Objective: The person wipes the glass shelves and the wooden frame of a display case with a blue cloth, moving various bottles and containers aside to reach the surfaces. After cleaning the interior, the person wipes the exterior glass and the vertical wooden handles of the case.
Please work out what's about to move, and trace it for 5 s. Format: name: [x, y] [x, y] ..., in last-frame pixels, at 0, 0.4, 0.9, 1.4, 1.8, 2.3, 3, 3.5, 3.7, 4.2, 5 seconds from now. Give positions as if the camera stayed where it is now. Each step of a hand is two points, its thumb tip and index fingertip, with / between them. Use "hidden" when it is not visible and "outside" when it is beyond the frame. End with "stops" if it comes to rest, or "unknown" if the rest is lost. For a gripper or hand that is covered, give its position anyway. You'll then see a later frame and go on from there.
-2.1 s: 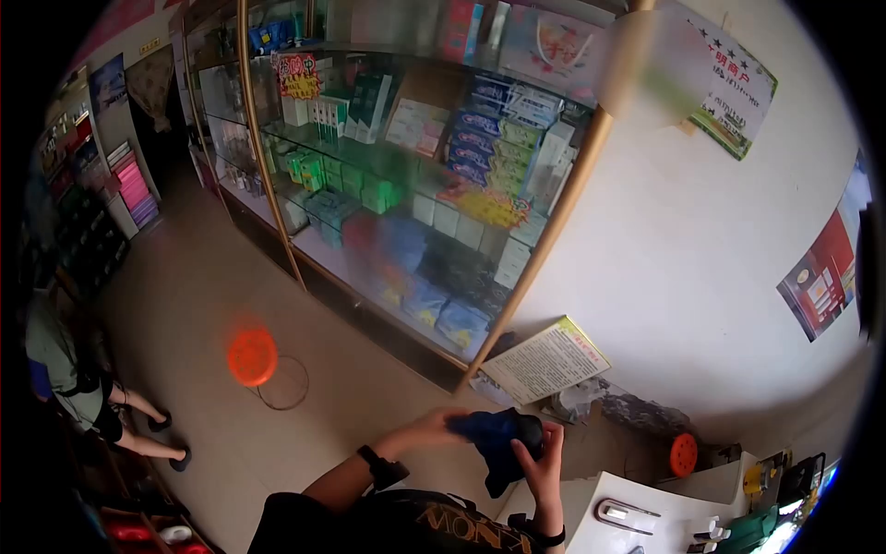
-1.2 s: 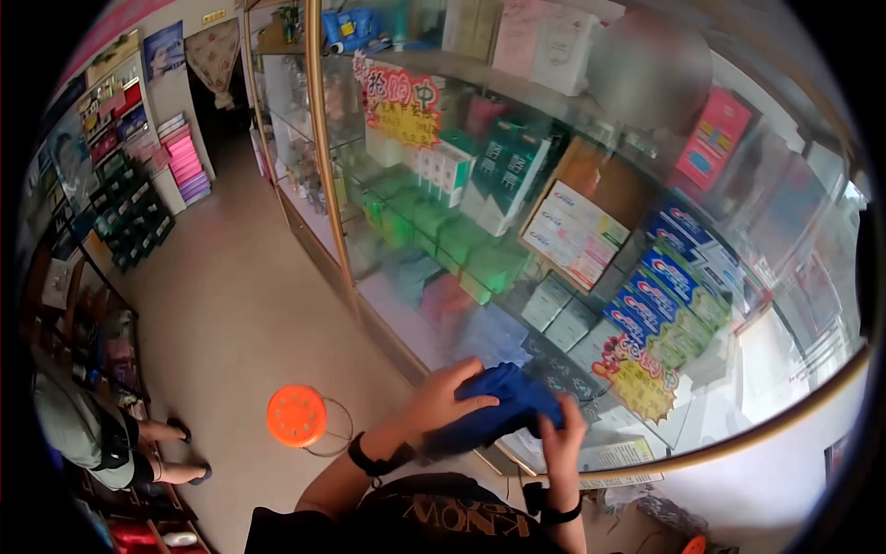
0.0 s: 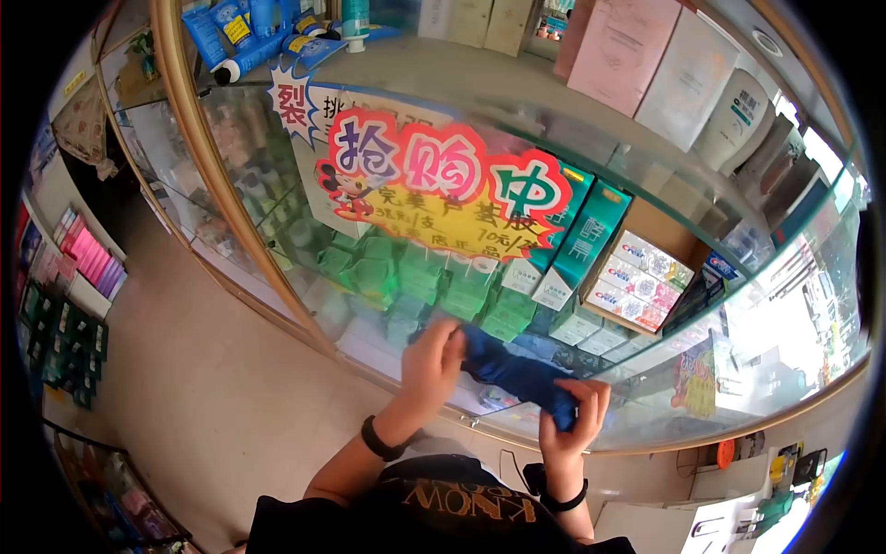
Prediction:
blue cloth: [515, 373] [425, 326] [427, 298] [338, 263] [412, 297] [346, 267] [436, 305] [323, 258] [322, 252] [321, 267] [454, 332]
left hand: [460, 331]/[457, 323] [391, 271]/[378, 268] [402, 310]/[410, 286] [313, 273]/[316, 255] [389, 329]/[404, 296] [312, 282]/[320, 254] [393, 315]/[410, 292] [295, 263]/[297, 246] [302, 244]/[299, 231] [301, 273]/[301, 263] [415, 343]/[433, 326]
right hand: [546, 404]/[560, 379] [472, 365]/[501, 346] [467, 330]/[478, 308] [385, 292]/[398, 259] [490, 317]/[507, 291] [349, 310]/[362, 269] [483, 330]/[502, 304] [336, 285]/[346, 251] [348, 261]/[359, 235] [329, 300]/[334, 272] [493, 335]/[502, 330]

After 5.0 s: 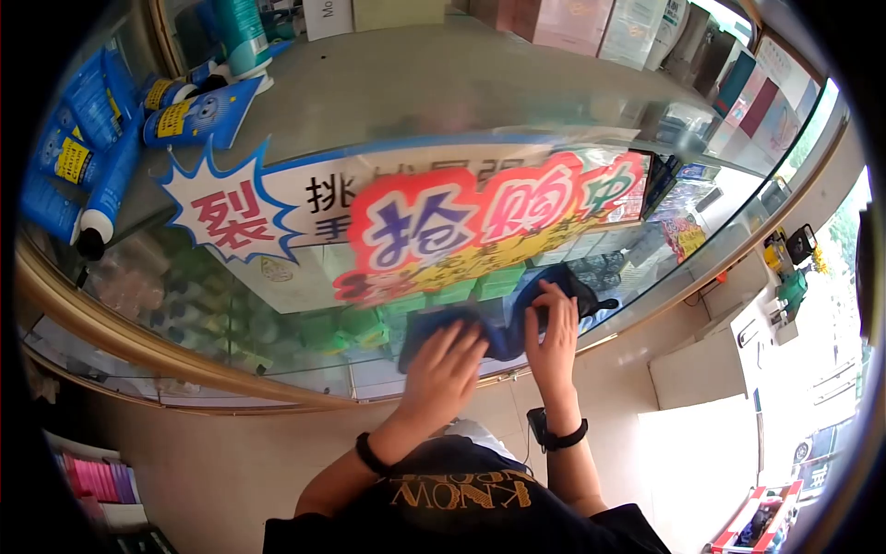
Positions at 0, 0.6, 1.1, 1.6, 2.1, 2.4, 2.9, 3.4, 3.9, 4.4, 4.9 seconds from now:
blue cloth: [501, 330] [472, 325] [457, 333] [322, 344] [321, 346] [386, 325] [461, 334] [406, 344] [382, 346] [374, 370] [224, 424]
left hand: [476, 363]/[484, 338] [441, 359]/[457, 332] [417, 371]/[426, 343] [327, 394]/[329, 373] [314, 386]/[314, 360] [377, 364]/[384, 336] [445, 349]/[442, 316] [369, 364]/[360, 333] [345, 364]/[338, 334] [333, 404]/[325, 382] [192, 435]/[184, 423]
right hand: [533, 308]/[538, 300] [553, 313]/[549, 317] [532, 307]/[511, 283] [338, 274]/[296, 285] [348, 299]/[312, 309] [452, 279]/[425, 272] [550, 318]/[521, 299] [510, 326]/[520, 323] [464, 334]/[488, 285] [434, 360]/[409, 335] [285, 414]/[254, 401]

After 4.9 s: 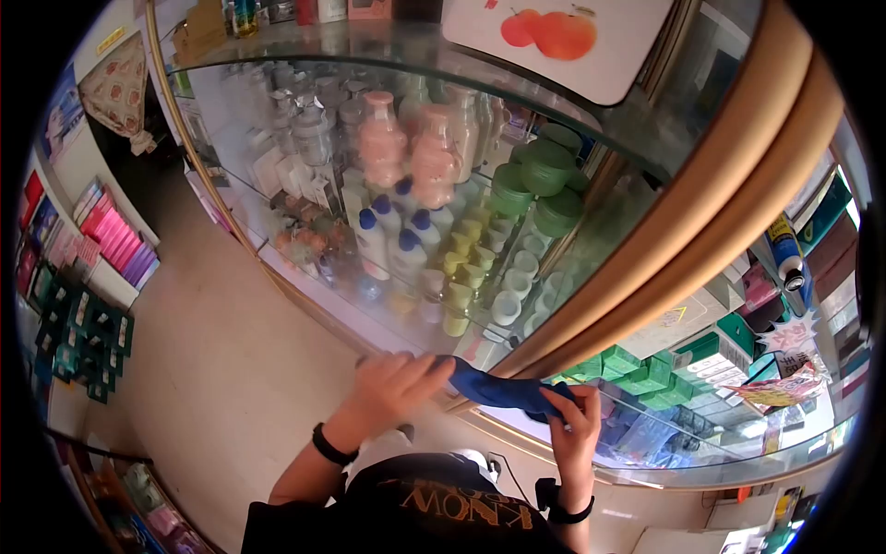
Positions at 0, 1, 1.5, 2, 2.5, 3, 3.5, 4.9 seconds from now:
blue cloth: [494, 389] [409, 267] [379, 265] [384, 234] [391, 245] [385, 239] [405, 288] [354, 236]
left hand: [430, 373]/[448, 360] [344, 244]/[329, 228] [322, 233]/[320, 219] [326, 207]/[327, 188] [323, 203]/[326, 200] [291, 210]/[303, 191] [308, 300]/[333, 301] [269, 196]/[269, 181]
right hand: [554, 413]/[548, 388] [433, 293]/[443, 267] [470, 278]/[476, 258] [487, 245]/[489, 222] [477, 239]/[492, 247] [502, 257]/[522, 254] [460, 254]/[503, 213] [505, 269]/[515, 264]

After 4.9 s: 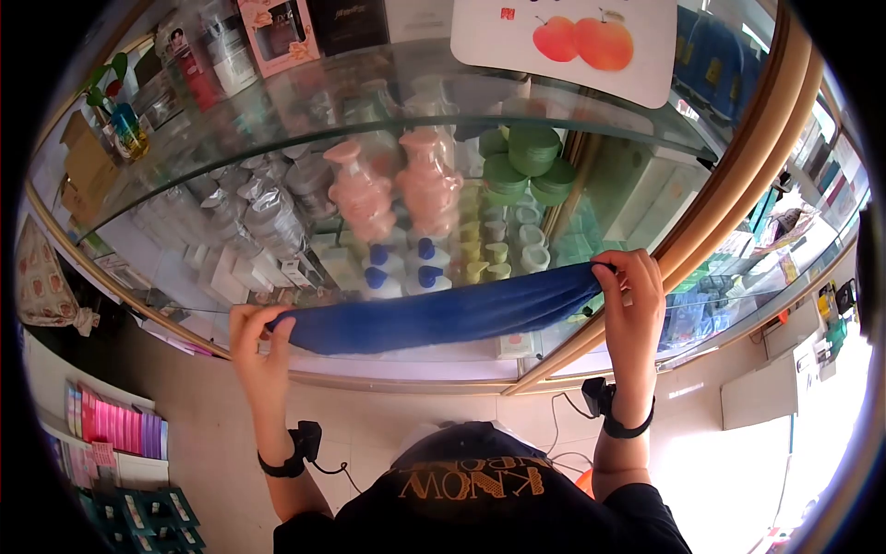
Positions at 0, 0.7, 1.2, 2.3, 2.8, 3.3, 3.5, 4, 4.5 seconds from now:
blue cloth: [443, 313] [438, 286] [438, 288] [440, 295] [479, 289] [517, 280] [502, 278] [377, 280] [523, 267]
left hand: [292, 320]/[282, 304] [342, 256]/[335, 255] [328, 315]/[328, 323] [346, 324]/[346, 318] [443, 253]/[442, 229] [518, 287]/[506, 255] [487, 295]/[476, 258] [369, 307]/[357, 273] [505, 285]/[506, 254]
right hand: [596, 266]/[604, 259] [538, 230]/[541, 227] [536, 313]/[535, 301] [548, 321]/[537, 301] [544, 326]/[534, 307] [571, 322]/[565, 302] [518, 291]/[520, 261] [378, 307]/[380, 269] [522, 288]/[537, 255]

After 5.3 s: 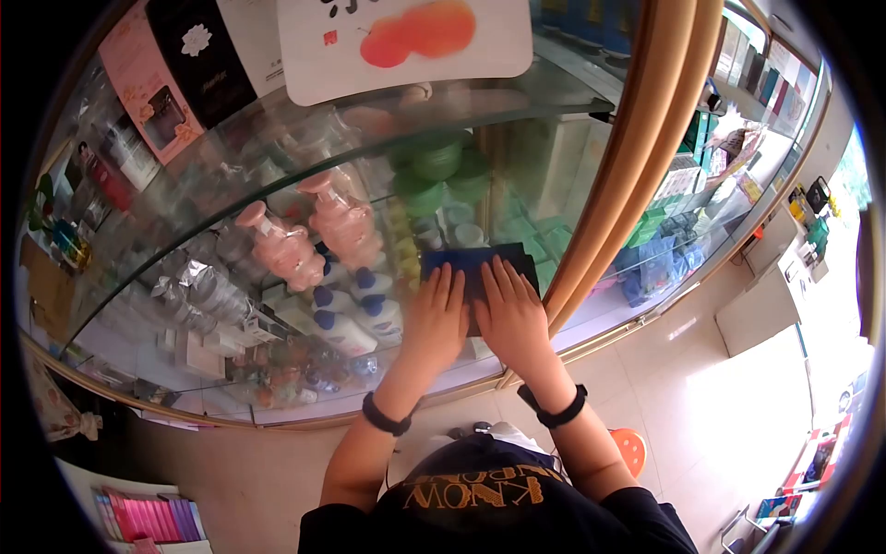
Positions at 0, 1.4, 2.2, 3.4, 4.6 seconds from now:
blue cloth: [475, 280] [461, 310] [414, 311] [512, 310] [578, 275]
left hand: [463, 305]/[457, 270] [443, 336]/[441, 313] [417, 371]/[419, 340] [505, 336]/[501, 298] [564, 285]/[542, 271]
right hand: [480, 300]/[489, 263] [492, 344]/[477, 336] [433, 285]/[399, 285] [530, 323]/[513, 320] [598, 269]/[624, 243]

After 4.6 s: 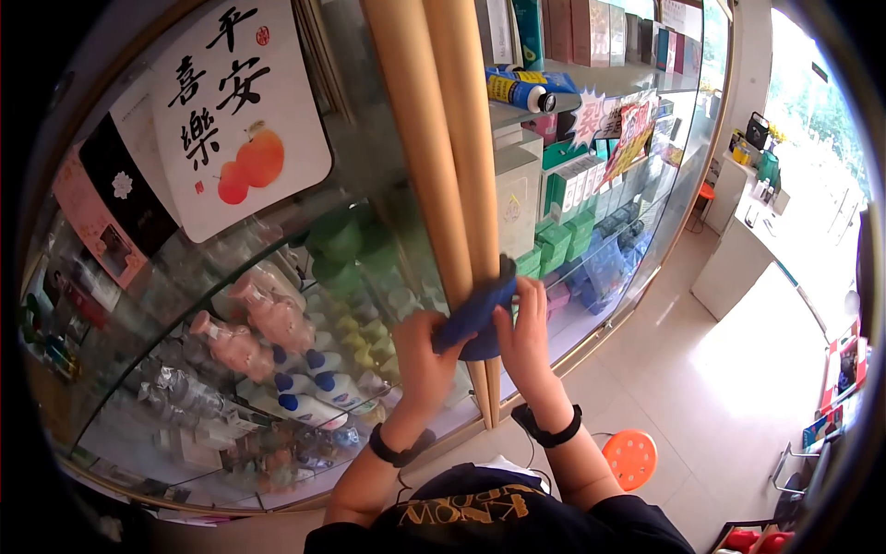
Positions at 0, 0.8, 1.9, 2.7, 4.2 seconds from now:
blue cloth: [475, 317] [471, 287] [485, 376] [489, 388] [486, 387]
left hand: [467, 329]/[439, 323] [454, 295]/[419, 289] [464, 376]/[460, 368] [479, 381]/[466, 376] [474, 389]/[466, 369]
right hand: [495, 306]/[511, 273] [487, 272]/[501, 243] [496, 371]/[505, 346] [496, 389]/[499, 369] [497, 384]/[498, 363]

